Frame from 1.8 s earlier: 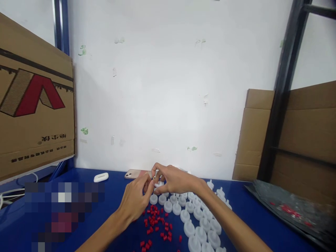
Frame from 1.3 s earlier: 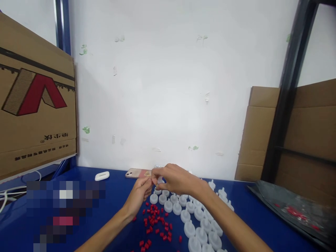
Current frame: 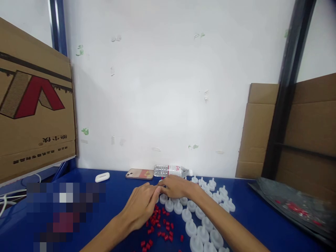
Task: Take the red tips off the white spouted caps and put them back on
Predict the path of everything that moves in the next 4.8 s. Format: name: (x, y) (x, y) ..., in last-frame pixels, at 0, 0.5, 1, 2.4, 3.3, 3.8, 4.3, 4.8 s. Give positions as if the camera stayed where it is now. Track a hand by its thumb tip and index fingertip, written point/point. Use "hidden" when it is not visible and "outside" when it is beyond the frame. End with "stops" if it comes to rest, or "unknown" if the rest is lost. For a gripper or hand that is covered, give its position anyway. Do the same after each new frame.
white spouted cap: (160, 180) (159, 177) (157, 170) (154, 174) (154, 174) (153, 175) hidden hidden
left hand: (159, 189)/(159, 201) (154, 179)/(152, 184) (157, 179)/(148, 195) (151, 182)/(151, 179) (150, 175)/(149, 188) (147, 182)/(145, 196) (151, 201)/(149, 222) (166, 215)/(161, 225)
right hand: (157, 190)/(159, 193) (159, 183)/(152, 173) (167, 170)/(161, 173) (159, 179)/(154, 180) (155, 176)/(153, 181) (155, 183)/(156, 188) (174, 160)/(171, 165) (157, 182)/(157, 183)

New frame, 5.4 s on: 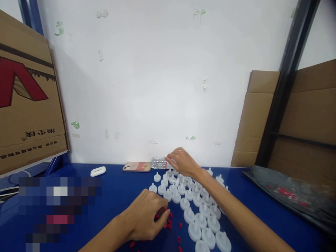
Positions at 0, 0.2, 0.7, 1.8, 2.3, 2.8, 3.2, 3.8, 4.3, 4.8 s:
left hand: (167, 211)/(159, 219) (166, 206)/(158, 215) (145, 172)/(146, 185) (138, 175)/(135, 175) unknown
right hand: (166, 158)/(169, 163) (188, 143)/(190, 150) (219, 160)/(222, 161) (216, 170)/(218, 167) stops

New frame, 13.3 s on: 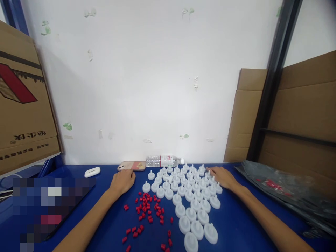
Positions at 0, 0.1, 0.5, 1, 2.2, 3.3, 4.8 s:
white spouted cap: (208, 176) (208, 176) (208, 176) (208, 176) (208, 176) (212, 171) (183, 178)
small red tip: hidden hidden hidden hidden (141, 191) (140, 181) (173, 182)
right hand: (208, 169)/(209, 175) (208, 171)/(210, 174) (208, 173)/(209, 172) (207, 168)/(209, 174) (207, 168)/(209, 175) (216, 161)/(213, 167) (185, 182)/(180, 173)

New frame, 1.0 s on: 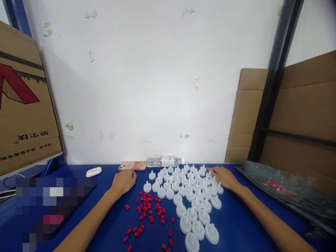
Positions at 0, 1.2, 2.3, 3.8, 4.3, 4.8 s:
white spouted cap: (209, 176) (209, 176) (213, 171) (184, 178) (180, 185) (180, 186)
small red tip: hidden (141, 191) (140, 181) (174, 182) (176, 186) (178, 191)
left hand: (136, 176)/(134, 172) (142, 193)/(142, 191) (145, 178)/(140, 182) (172, 183)/(174, 183) (171, 187)/(176, 188) (168, 187)/(179, 186)
right hand: (208, 169)/(209, 174) (208, 169)/(210, 175) (216, 161)/(214, 167) (185, 182)/(181, 174) (180, 193)/(175, 183) (179, 194)/(176, 183)

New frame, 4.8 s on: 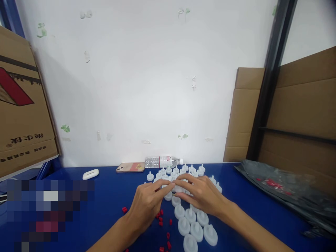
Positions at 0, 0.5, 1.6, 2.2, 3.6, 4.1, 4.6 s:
white spouted cap: (177, 187) (175, 188) (184, 175) (215, 170) (216, 173) stops
small red tip: (175, 193) (178, 198) (185, 178) (213, 165) (217, 169) stops
left hand: (165, 188)/(176, 187) (181, 203)/(174, 173) (169, 180)/(170, 176) (147, 174)/(145, 180) (169, 179)/(170, 181) (157, 188)/(160, 190) (152, 199)/(156, 199)
right hand: (177, 195)/(173, 184) (184, 192)/(173, 192) (187, 179)/(182, 176) (213, 166)/(214, 167) (175, 199)/(168, 177) (179, 188)/(172, 177) (177, 192)/(170, 181)

